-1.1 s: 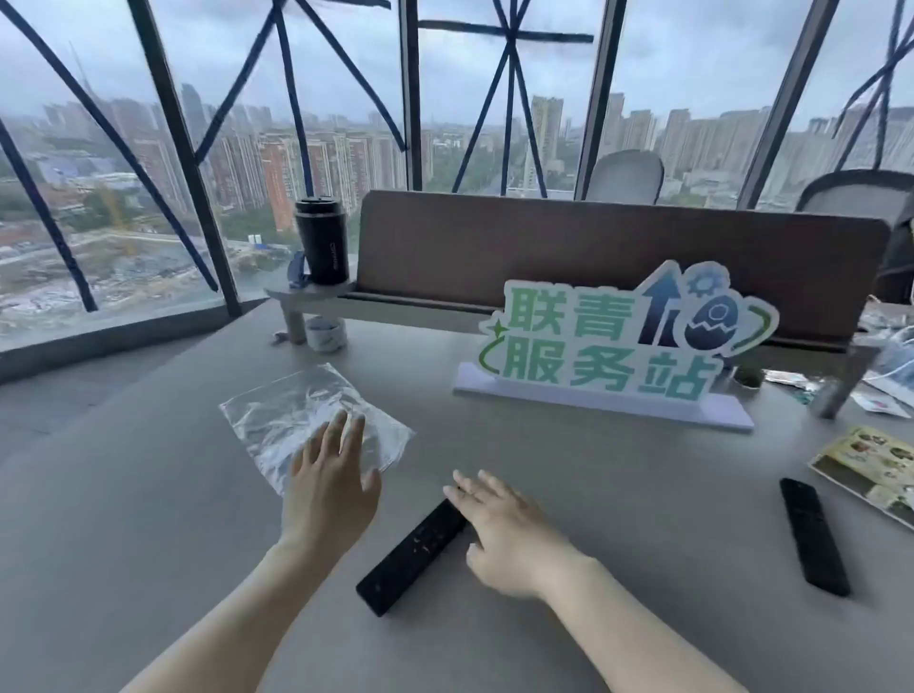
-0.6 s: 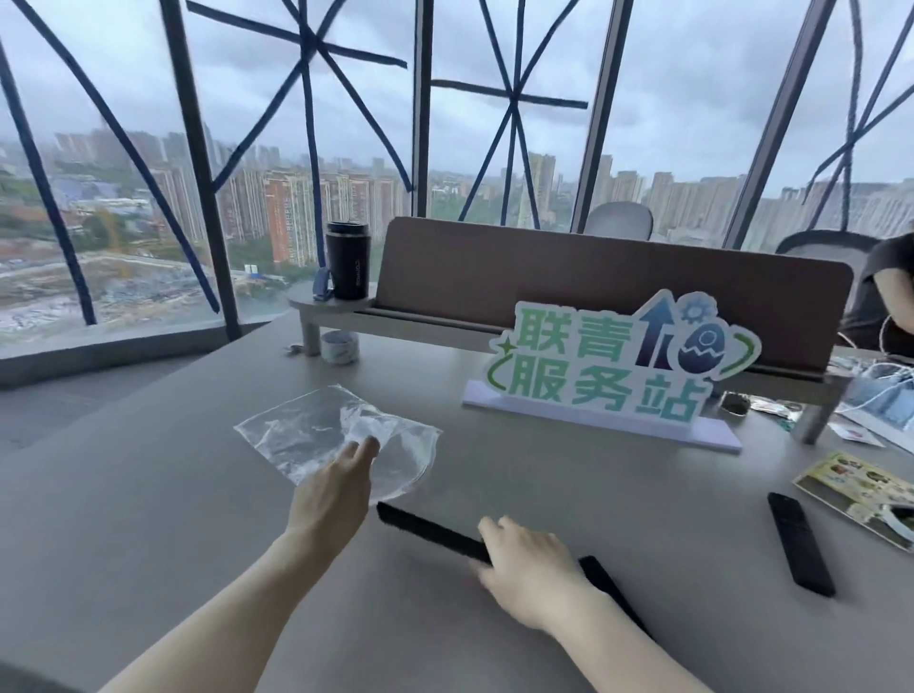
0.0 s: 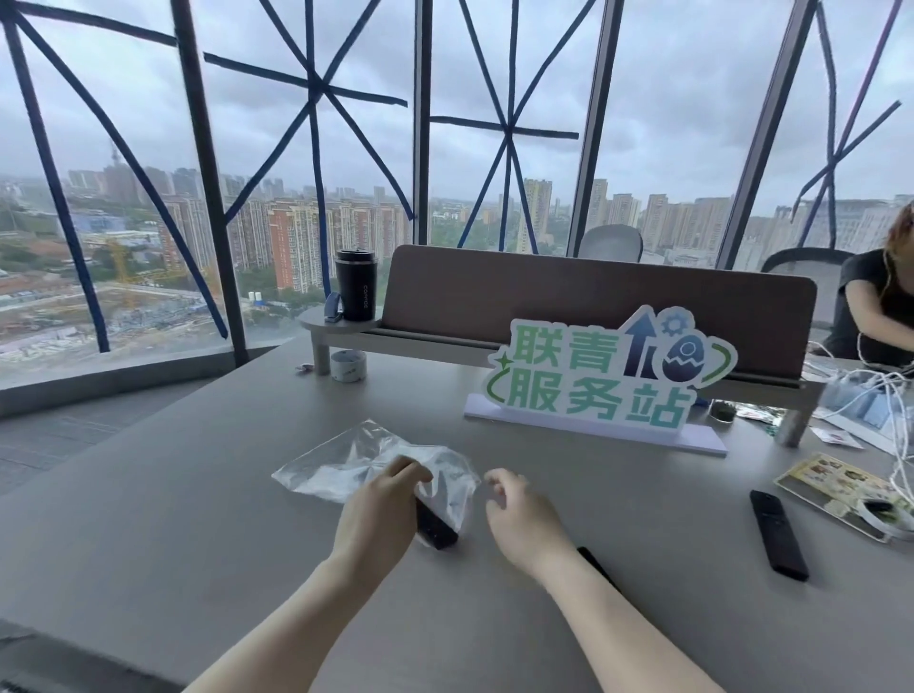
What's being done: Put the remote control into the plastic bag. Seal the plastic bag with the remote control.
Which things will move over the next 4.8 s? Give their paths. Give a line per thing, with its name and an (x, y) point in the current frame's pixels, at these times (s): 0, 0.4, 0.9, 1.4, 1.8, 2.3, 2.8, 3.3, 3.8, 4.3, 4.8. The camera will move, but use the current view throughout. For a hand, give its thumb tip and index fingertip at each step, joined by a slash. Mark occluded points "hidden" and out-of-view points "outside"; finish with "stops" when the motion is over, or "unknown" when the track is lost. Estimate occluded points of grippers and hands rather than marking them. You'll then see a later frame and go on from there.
clear plastic zip bag: (378, 474) (373, 485) (380, 487) (420, 484) (483, 487) (460, 492) (459, 491) (487, 496) (548, 466) (580, 529) (592, 501)
black remote control: (420, 516) (420, 516) (420, 516) (420, 516) (420, 516) (420, 516) (420, 516) (499, 548) (549, 575) outside (610, 652)
black remote control: (598, 569) (616, 632) (447, 541) (548, 549) (548, 549) (548, 549) (548, 549) (545, 559) (582, 536) (625, 612) (619, 588)
black remote control: (778, 534) (778, 534) (778, 534) (778, 534) (780, 532) (629, 541) (518, 540) (513, 541) (526, 524) (576, 589) (573, 564)
left hand: (399, 498)/(427, 483) (399, 525)/(424, 477) (409, 538)/(440, 494) (479, 486)/(520, 446) (509, 501)/(559, 479) (484, 518)/(522, 476) (465, 525)/(509, 484) (436, 542)/(487, 510) (454, 347)/(502, 353) (505, 398)/(504, 400) (510, 384)/(519, 352)
right hand: (492, 499)/(480, 480) (613, 655)/(653, 655) (472, 523)/(461, 544) (751, 560)/(739, 544) (784, 556)/(806, 567) (679, 566)/(694, 579) (567, 527)/(572, 505) (586, 534)/(570, 534) (674, 362)/(639, 354) (689, 392)/(673, 404) (691, 376)/(699, 396)

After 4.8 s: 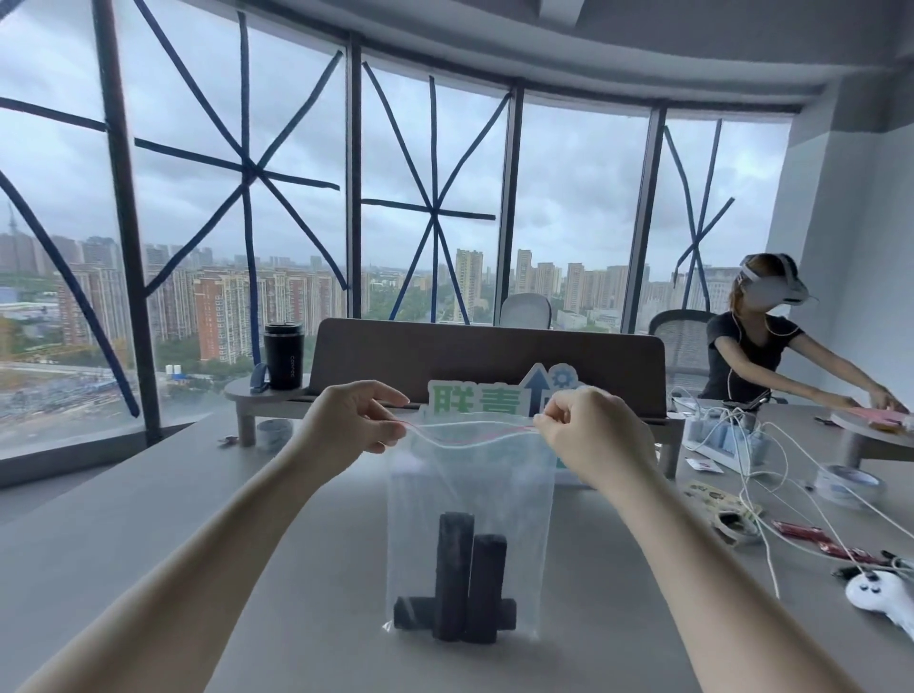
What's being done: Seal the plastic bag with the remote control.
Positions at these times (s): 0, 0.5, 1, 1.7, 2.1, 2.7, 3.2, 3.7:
clear plastic zip bag: (468, 522) (467, 533) (468, 532) (462, 533) (448, 528) (405, 517) (393, 526) (309, 421)
black remote control: (451, 614) (432, 628) (425, 623) (414, 619) (404, 617) (355, 610) (344, 634) (296, 488)
black remote control: (486, 587) (494, 600) (496, 599) (483, 607) (467, 606) (411, 603) (400, 620) (325, 465)
black remote control: (453, 576) (473, 586) (476, 596) (468, 597) (456, 596) (402, 594) (391, 604) (318, 462)
left hand: (404, 433)/(409, 406) (431, 433)/(427, 431) (433, 433)/(437, 434) (432, 426)/(432, 435) (408, 426)/(419, 430) (355, 412)/(364, 418) (323, 404)/(331, 407) (239, 363)/(246, 355)
right hand: (538, 417)/(545, 431) (454, 421)/(451, 432) (448, 425)/(456, 439) (452, 416)/(455, 434) (465, 422)/(461, 430) (491, 447)/(504, 464) (492, 426)/(513, 444) (365, 343)/(372, 360)

